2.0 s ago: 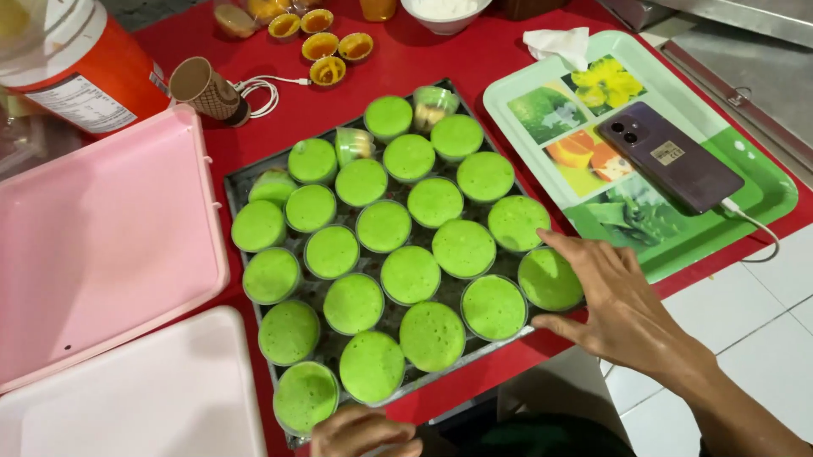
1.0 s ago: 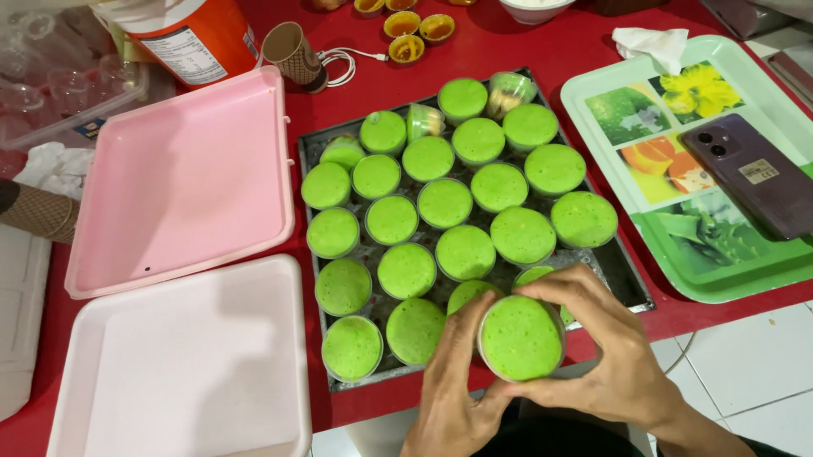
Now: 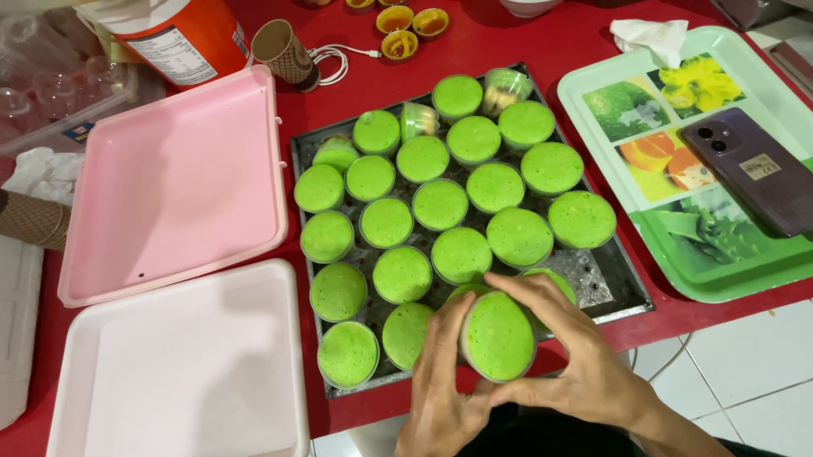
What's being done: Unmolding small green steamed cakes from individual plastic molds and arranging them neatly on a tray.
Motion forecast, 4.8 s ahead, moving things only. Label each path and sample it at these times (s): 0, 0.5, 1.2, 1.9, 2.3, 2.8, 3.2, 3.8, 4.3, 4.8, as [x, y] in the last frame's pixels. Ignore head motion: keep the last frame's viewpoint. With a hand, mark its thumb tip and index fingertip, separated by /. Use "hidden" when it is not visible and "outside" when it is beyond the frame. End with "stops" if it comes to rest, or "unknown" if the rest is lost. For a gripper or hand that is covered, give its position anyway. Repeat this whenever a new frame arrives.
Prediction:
green steamed cake with yellow topping: [498, 336] [511, 338] [498, 338] [524, 333] [539, 322] [522, 321] [499, 327] [514, 324] [507, 337] [517, 334]
clear plastic mold: [497, 338] [508, 340] [498, 340] [524, 335] [534, 324] [518, 324] [499, 329] [514, 325] [507, 338] [520, 334]
left hand: [504, 376]/[469, 295] [511, 372]/[478, 294] [491, 346]/[478, 299] [530, 320]/[497, 291] [561, 357]/[520, 285] [543, 359]/[512, 280] [542, 367]/[467, 289] [553, 364]/[475, 292] [548, 371]/[491, 283] [561, 374]/[485, 277]
right hand: [491, 392]/[494, 284] [492, 394]/[499, 291] [500, 395]/[495, 286] [534, 365]/[543, 285] [536, 365]/[545, 281] [521, 370]/[525, 281] [557, 369]/[505, 275] [555, 337]/[513, 282] [547, 344]/[500, 291] [562, 333]/[502, 283]

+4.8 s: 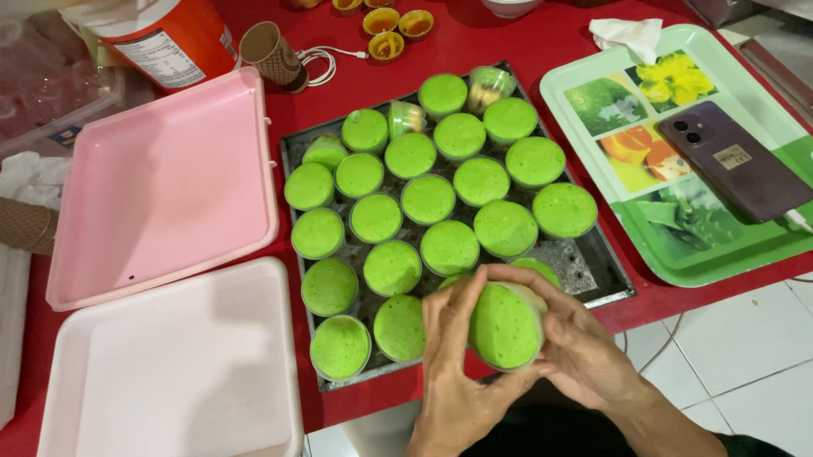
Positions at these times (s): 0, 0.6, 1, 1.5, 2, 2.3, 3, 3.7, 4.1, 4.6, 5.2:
green steamed cake with yellow topping: [506, 325] [499, 323] [478, 319] [482, 320] [500, 318] [503, 319] [514, 327] [496, 326] [486, 306] [468, 308] [454, 319]
clear plastic mold: [508, 325] [499, 325] [478, 320] [480, 321] [502, 318] [505, 318] [515, 325] [498, 325] [486, 307] [471, 307] [450, 324]
left hand: [546, 359]/[472, 269] [526, 346]/[466, 280] [506, 345]/[442, 278] [494, 349]/[469, 275] [507, 352]/[511, 277] [492, 361]/[505, 276] [518, 358]/[521, 289] [517, 370]/[504, 289] [460, 324]/[469, 257] [472, 360]/[425, 260] [409, 329]/[445, 300]
right hand: [546, 319]/[490, 275] [541, 302]/[492, 280] [524, 312]/[482, 277] [500, 352]/[482, 265] [528, 287]/[468, 273] [531, 284]/[468, 272] [539, 285]/[476, 283] [523, 347]/[487, 303] [474, 347]/[501, 247] [470, 354]/[464, 263] [454, 384]/[423, 282]

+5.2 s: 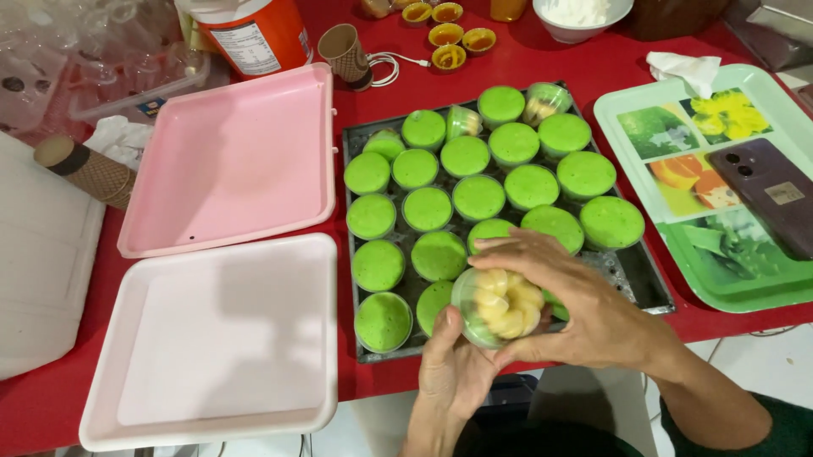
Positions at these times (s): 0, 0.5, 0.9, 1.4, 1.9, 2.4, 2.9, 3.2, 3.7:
green steamed cake with yellow topping: [498, 305] [505, 300] [515, 294] [519, 286] [521, 283] [500, 290] [284, 283] [285, 268] [296, 274]
clear plastic mold: [498, 305] [505, 300] [515, 294] [519, 284] [527, 276] [589, 228] [643, 235] [666, 234] [717, 209]
left hand: [452, 310]/[486, 291] [448, 299]/[515, 274] [463, 303]/[509, 274] [495, 314]/[499, 256] [482, 299]/[505, 259] [488, 322]/[478, 249] [320, 299]/[276, 256] [315, 277]/[278, 256] [320, 289]/[282, 260]
right hand: [494, 362]/[478, 262] [509, 355]/[484, 262] [530, 339]/[494, 240] [527, 331]/[510, 233] [526, 314]/[518, 235] [622, 240]/[581, 185] [682, 226]/[625, 195] [714, 227]/[647, 193] [791, 192]/[716, 165]

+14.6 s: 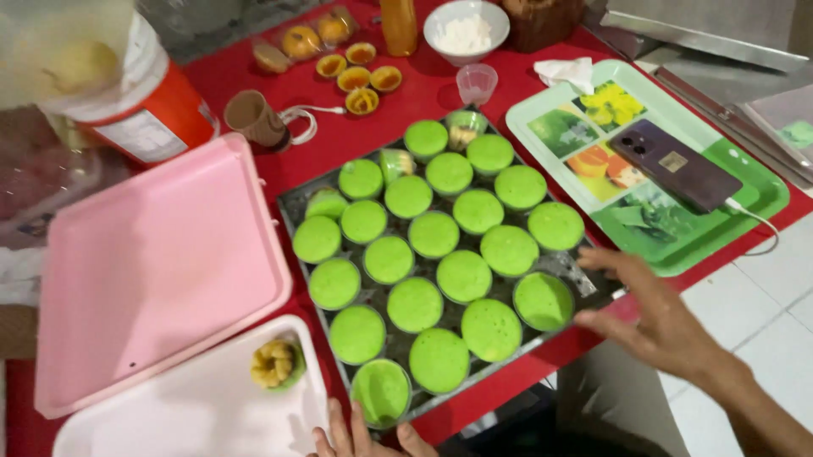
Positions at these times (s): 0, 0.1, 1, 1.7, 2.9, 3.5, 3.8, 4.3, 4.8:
green steamed cake in clear mold: [544, 301] [544, 301] [537, 356] [502, 386] [510, 351] [504, 364] [511, 358] [501, 362] [502, 352]
right hand: [579, 320]/[576, 259] [539, 346]/[548, 262] [544, 417]/[508, 298] [514, 444]/[469, 336] [498, 399]/[492, 310] [498, 422]/[489, 321] [498, 413]/[492, 317] [498, 409]/[490, 320] [491, 402]/[483, 311]

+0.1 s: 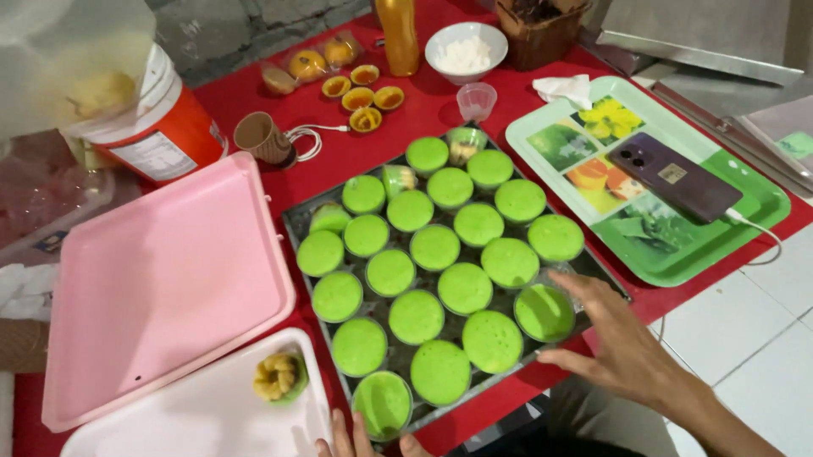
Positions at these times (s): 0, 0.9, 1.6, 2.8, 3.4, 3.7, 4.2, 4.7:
green steamed cake in clear mold: [544, 312] [538, 371] [503, 401] [512, 365] [505, 379] [512, 373] [503, 376] [503, 367]
right hand: [542, 361]/[551, 276] [545, 433]/[510, 312] outside/[471, 350] [500, 415]/[494, 324] [500, 438]/[491, 335] [500, 428]/[494, 331] [500, 425]/[492, 334] [493, 417]/[485, 325]

